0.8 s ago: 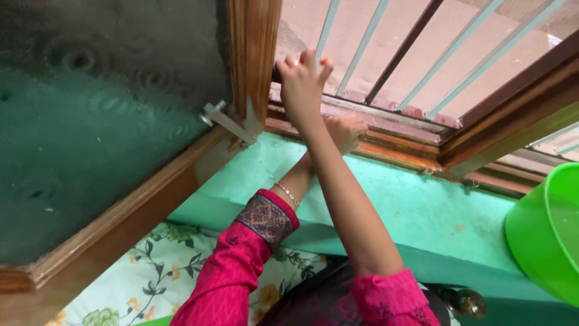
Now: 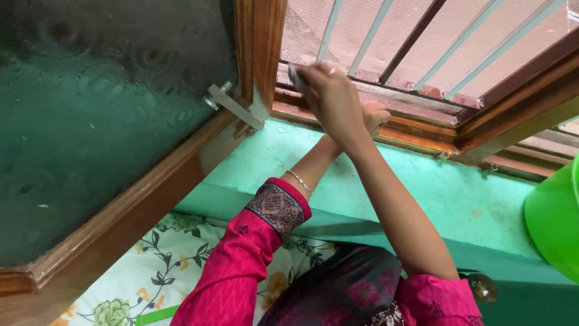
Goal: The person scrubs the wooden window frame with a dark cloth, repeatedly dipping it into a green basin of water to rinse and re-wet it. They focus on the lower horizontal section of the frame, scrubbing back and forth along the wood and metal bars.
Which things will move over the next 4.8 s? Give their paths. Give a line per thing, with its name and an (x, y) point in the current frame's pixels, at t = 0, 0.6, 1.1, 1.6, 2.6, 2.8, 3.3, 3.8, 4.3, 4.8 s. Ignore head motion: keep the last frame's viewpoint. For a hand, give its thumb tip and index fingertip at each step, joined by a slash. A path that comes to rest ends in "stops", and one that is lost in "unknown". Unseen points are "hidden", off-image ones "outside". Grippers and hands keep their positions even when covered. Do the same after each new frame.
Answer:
dark grey patterned cloth: (296, 77) (299, 50) (302, 27) hidden hidden (333, 78) (368, 85) (342, 75) (331, 55) (342, 53)
left hand: (379, 120)/(374, 122) (384, 127)/(381, 130) (382, 127)/(378, 129) (378, 126)/(376, 128) (318, 67)/(328, 59) (317, 73)/(331, 52) (351, 79)/(357, 69) (353, 73)/(345, 63) (323, 63)/(332, 37) (322, 62)/(338, 36)
right hand: (303, 79)/(299, 65) (288, 84)/(282, 70) (310, 50)/(305, 28) (313, 58)/(314, 45) (310, 90)/(309, 79) (342, 97)/(338, 77) (378, 89)/(375, 70) (368, 90)/(377, 67) (364, 91)/(368, 74) (360, 93)/(364, 76)

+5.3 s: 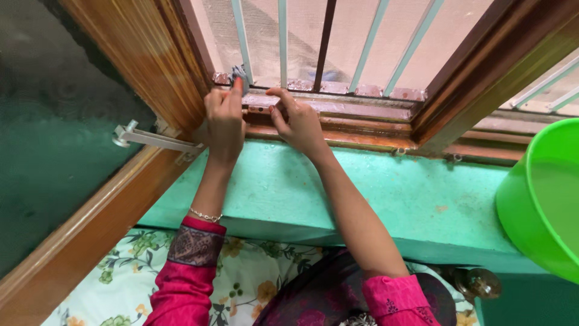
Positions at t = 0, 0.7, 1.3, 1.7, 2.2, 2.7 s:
left hand: (235, 107)/(237, 76) (232, 85)/(235, 63) (234, 112)/(241, 83) (241, 112)/(240, 87) (235, 103)/(237, 87) (234, 79)/(236, 78)
right hand: (271, 109)/(269, 93) (269, 113)/(265, 102) (268, 117)/(265, 109) (266, 120)/(263, 112) (274, 112)/(270, 104) (274, 113)/(270, 106)

